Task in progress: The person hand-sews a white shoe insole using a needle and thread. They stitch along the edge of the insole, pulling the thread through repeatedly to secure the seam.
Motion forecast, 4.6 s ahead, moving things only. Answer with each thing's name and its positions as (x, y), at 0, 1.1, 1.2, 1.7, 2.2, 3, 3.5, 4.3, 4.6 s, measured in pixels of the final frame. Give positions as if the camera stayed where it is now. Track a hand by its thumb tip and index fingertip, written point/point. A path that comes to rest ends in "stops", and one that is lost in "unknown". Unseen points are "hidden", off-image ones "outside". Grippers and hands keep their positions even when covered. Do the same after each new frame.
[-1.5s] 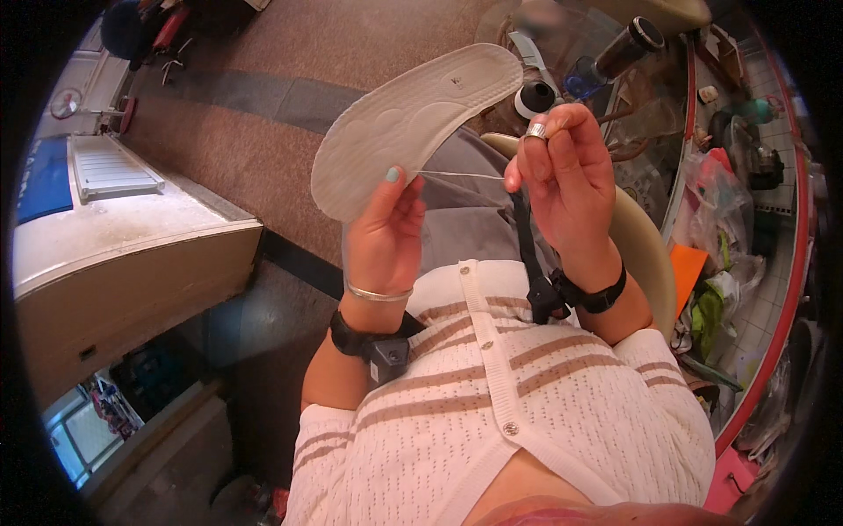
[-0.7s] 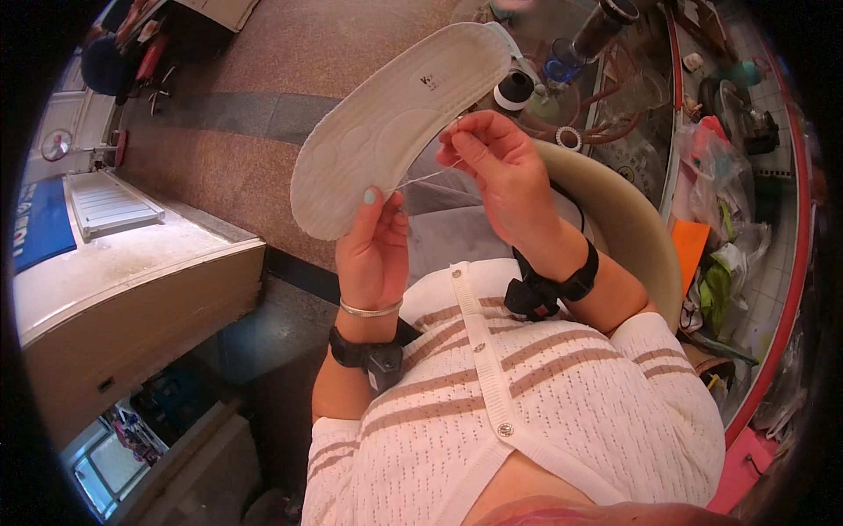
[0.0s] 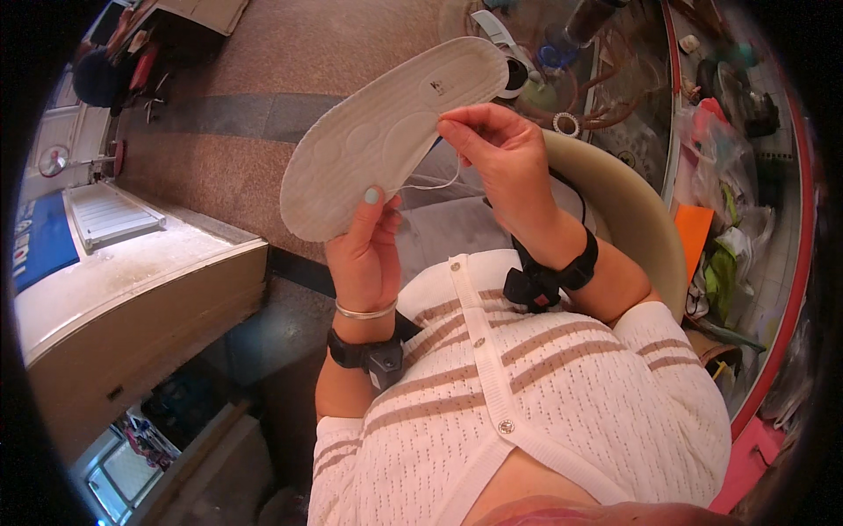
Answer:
white shoe insole: (385, 129) (371, 118) (372, 119) (374, 113) (388, 117) (373, 141) (380, 144) (356, 132) (347, 134)
sewing needle with white thread: (440, 135) (421, 163) (413, 166) (396, 181) (395, 181) (394, 179) (442, 120) (492, 92) (506, 87)
left hand: (366, 192)/(368, 182) (352, 188)/(362, 179) (352, 185)/(362, 179) (352, 184)/(361, 178) (372, 186)/(386, 182) (376, 185)/(390, 175) (375, 186)/(383, 178) (355, 183)/(359, 177) (347, 185)/(351, 178)
right hand: (448, 129)/(444, 120) (429, 169)/(421, 159) (428, 171)/(418, 164) (409, 182)/(404, 179) (409, 182)/(404, 179) (407, 180)/(409, 173) (457, 109)/(444, 110) (513, 89)/(495, 89) (528, 85)/(511, 79)

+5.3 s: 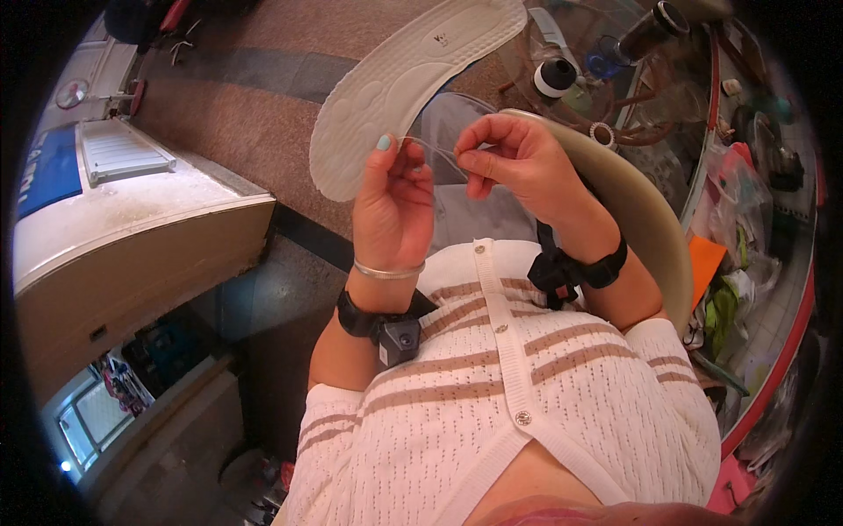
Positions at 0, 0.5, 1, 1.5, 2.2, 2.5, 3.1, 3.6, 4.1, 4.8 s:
white shoe insole: (399, 79) (415, 79) (423, 79) (434, 94) (419, 109) (426, 106) (382, 95) (372, 90) (394, 78) (399, 83)
sewing needle with white thread: (453, 155) (436, 147) (434, 146) (442, 147) (440, 146) (475, 117) (551, 111) (527, 140) (441, 151) (444, 145)
left hand: (383, 144)/(392, 137) (388, 145)/(402, 142) (395, 146)/(405, 144) (415, 147)/(420, 139) (418, 147)/(427, 141) (422, 141)/(433, 133) (379, 142)/(381, 134) (370, 142)/(374, 136) (373, 144)/(382, 136) (373, 144)/(386, 138)
right hand: (469, 159)/(461, 152) (448, 152)/(445, 146) (448, 154)/(445, 148) (453, 148)/(447, 144) (453, 139)/(460, 132) (479, 120)/(480, 119) (569, 114)/(561, 105) (542, 138)/(539, 128) (453, 153)/(447, 149) (456, 150)/(451, 143)

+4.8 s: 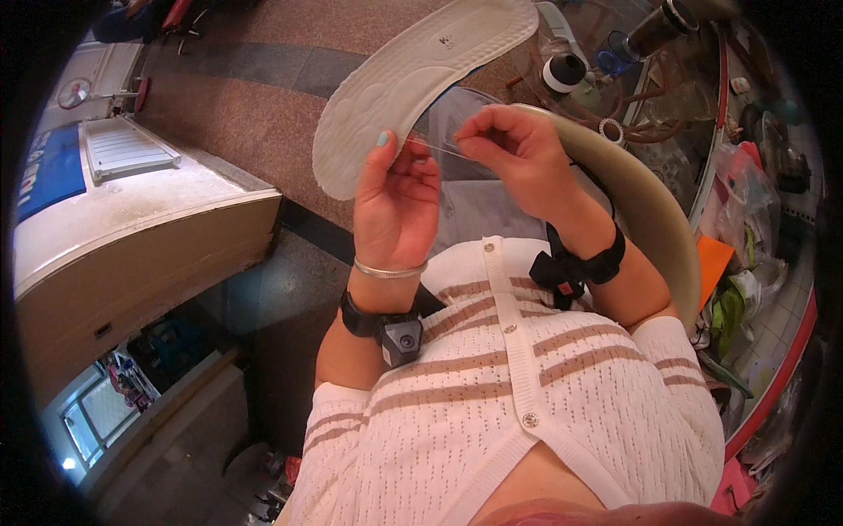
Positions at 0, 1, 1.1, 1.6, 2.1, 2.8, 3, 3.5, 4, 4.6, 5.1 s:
white shoe insole: (407, 79) (431, 74) (432, 79) (427, 90) (432, 102) (411, 105) (393, 106) (409, 81) (424, 80) (465, 90) (441, 88)
sewing needle with white thread: (453, 142) (443, 145) (443, 145) (448, 144) (463, 130) (501, 106) (544, 124) (455, 144) (449, 143) (459, 144) (455, 136)
left hand: (380, 141)/(394, 135) (407, 140)/(418, 136) (413, 141)/(424, 136) (426, 141)/(426, 126) (434, 144)/(431, 129) (421, 143)/(423, 137) (393, 142)/(395, 136) (394, 143)/(398, 134) (400, 144)/(406, 137) (431, 143)/(438, 135) (421, 133)/(434, 128)
right hand: (466, 147)/(460, 140) (456, 151)/(450, 147) (457, 148)/(451, 144) (461, 137)/(459, 135) (472, 129)/(479, 124) (506, 113)/(501, 109) (547, 139)/(541, 134) (469, 154)/(462, 147) (464, 154)/(455, 148) (471, 148)/(463, 140) (471, 142)/(472, 130)

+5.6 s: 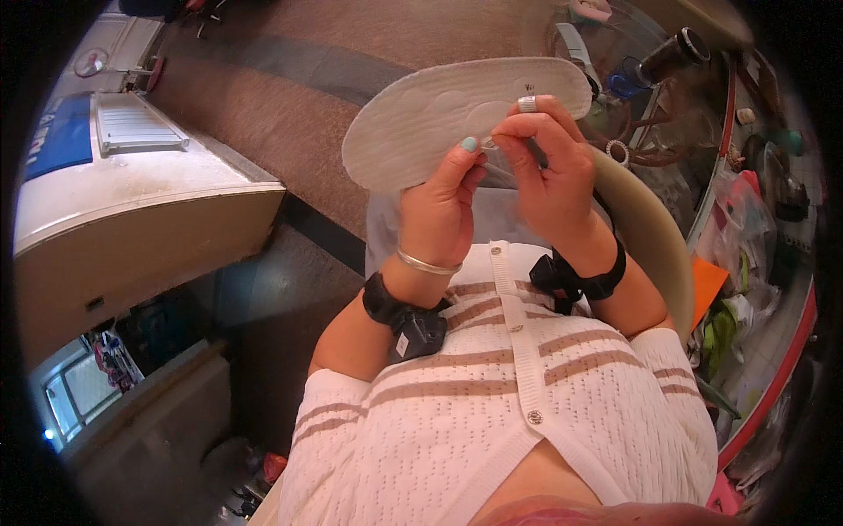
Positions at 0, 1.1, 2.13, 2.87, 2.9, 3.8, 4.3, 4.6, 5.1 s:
white shoe insole: (461, 112) (442, 96) (474, 96) (477, 101) (477, 101) (484, 95) (473, 102) (462, 111) (457, 115)
sewing needle with white thread: (490, 141) (482, 157) (475, 154) (479, 153) (479, 153) (483, 154) stops
left hand: (460, 144)/(464, 137) (424, 139)/(431, 135) (441, 144)/(448, 142) (455, 143)/(460, 140) (454, 143)/(460, 140) (454, 141)/(463, 143) (458, 151)/(462, 142) (471, 150)/(459, 129) (470, 154)/(469, 146)
right hand: (499, 142)/(506, 134) (497, 164)/(491, 160) (488, 161)/(485, 155) (491, 155)/(484, 143) (493, 156)/(485, 145) (499, 163)/(489, 149) (497, 157)/(499, 147) (502, 149)/(504, 144) (505, 147)/(509, 147)

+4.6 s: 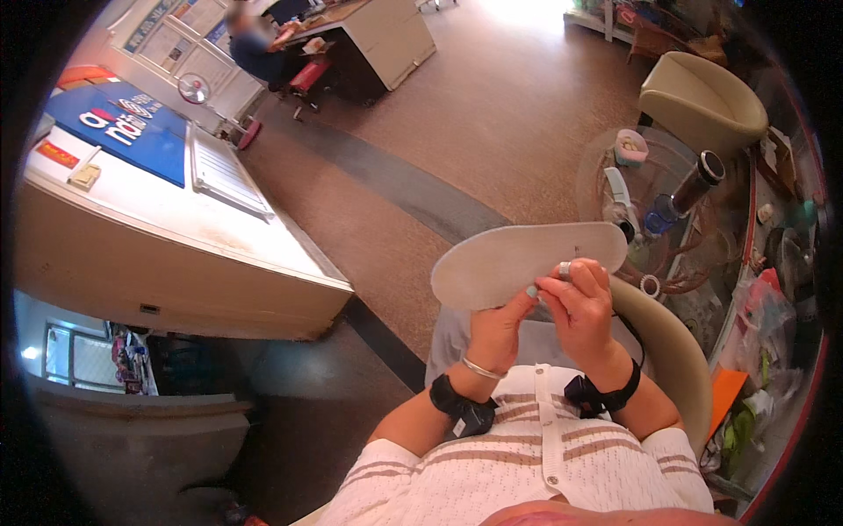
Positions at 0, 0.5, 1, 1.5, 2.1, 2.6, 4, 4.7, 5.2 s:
white shoe insole: (526, 259) (522, 262) (510, 248) (519, 241) (527, 242) (531, 254) (520, 260) (510, 245) (520, 245)
sewing needle with white thread: (539, 289) (540, 292) (576, 281) (532, 287) (530, 291) (536, 288) (542, 282) (545, 296) (532, 297)
left hand: (529, 289)/(522, 273) (528, 292)/(528, 286) (501, 278)/(504, 277) (498, 276)/(506, 277) (503, 278)/(510, 278) (517, 285)/(523, 283) (522, 286)/(518, 273) (501, 276)/(507, 274) (501, 278)/(509, 277)
right hand: (550, 290)/(552, 287) (553, 289)/(555, 289) (587, 280)/(585, 278) (544, 297)/(538, 294) (540, 299)/(535, 294) (544, 295)/(538, 290) (551, 283)/(555, 280) (555, 300)/(552, 298) (542, 303)/(537, 299)

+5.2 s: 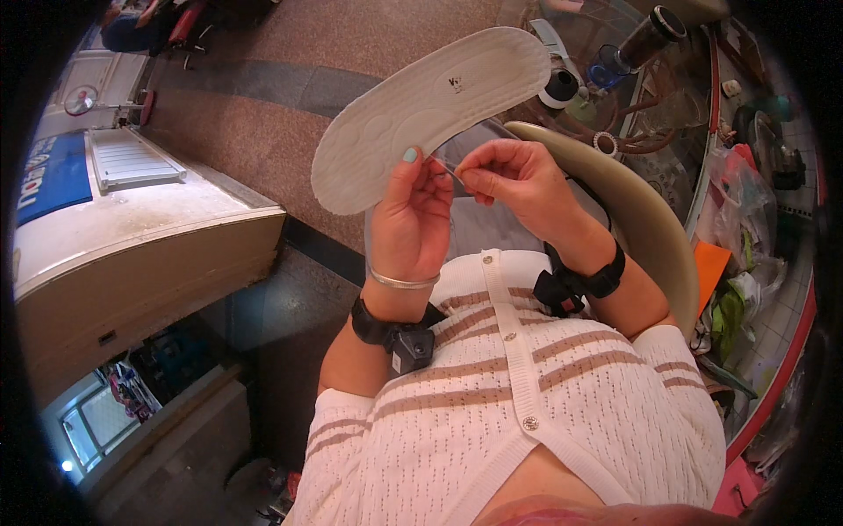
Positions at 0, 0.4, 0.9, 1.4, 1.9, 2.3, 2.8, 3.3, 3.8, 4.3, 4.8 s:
white shoe insole: (421, 109) (433, 112) (450, 118) (424, 130) (419, 139) (424, 135) (417, 117) (430, 116) (435, 119) (446, 125) (424, 142)
sewing needle with white thread: (454, 172) (455, 171) (457, 163) (461, 156) (460, 161) (476, 141) (461, 173) (457, 171) (455, 167) stops
left hand: (406, 157)/(416, 153) (419, 159)/(430, 160) (441, 158)/(438, 143) (439, 157)/(429, 143) (446, 162)/(441, 152) (435, 159)/(438, 156) (409, 153)/(420, 154) (417, 157)/(429, 158) (425, 160)/(434, 158) (439, 154)/(448, 149) (453, 160)/(442, 143)
right hand: (470, 179)/(462, 174) (468, 175)/(461, 168) (466, 168)/(459, 159) (475, 163)/(484, 153) (475, 159)/(480, 157) (487, 138)/(488, 136) (477, 176)/(468, 173) (470, 175)/(464, 173) (470, 173)/(464, 169) (470, 170)/(463, 155) (474, 164)/(475, 151)

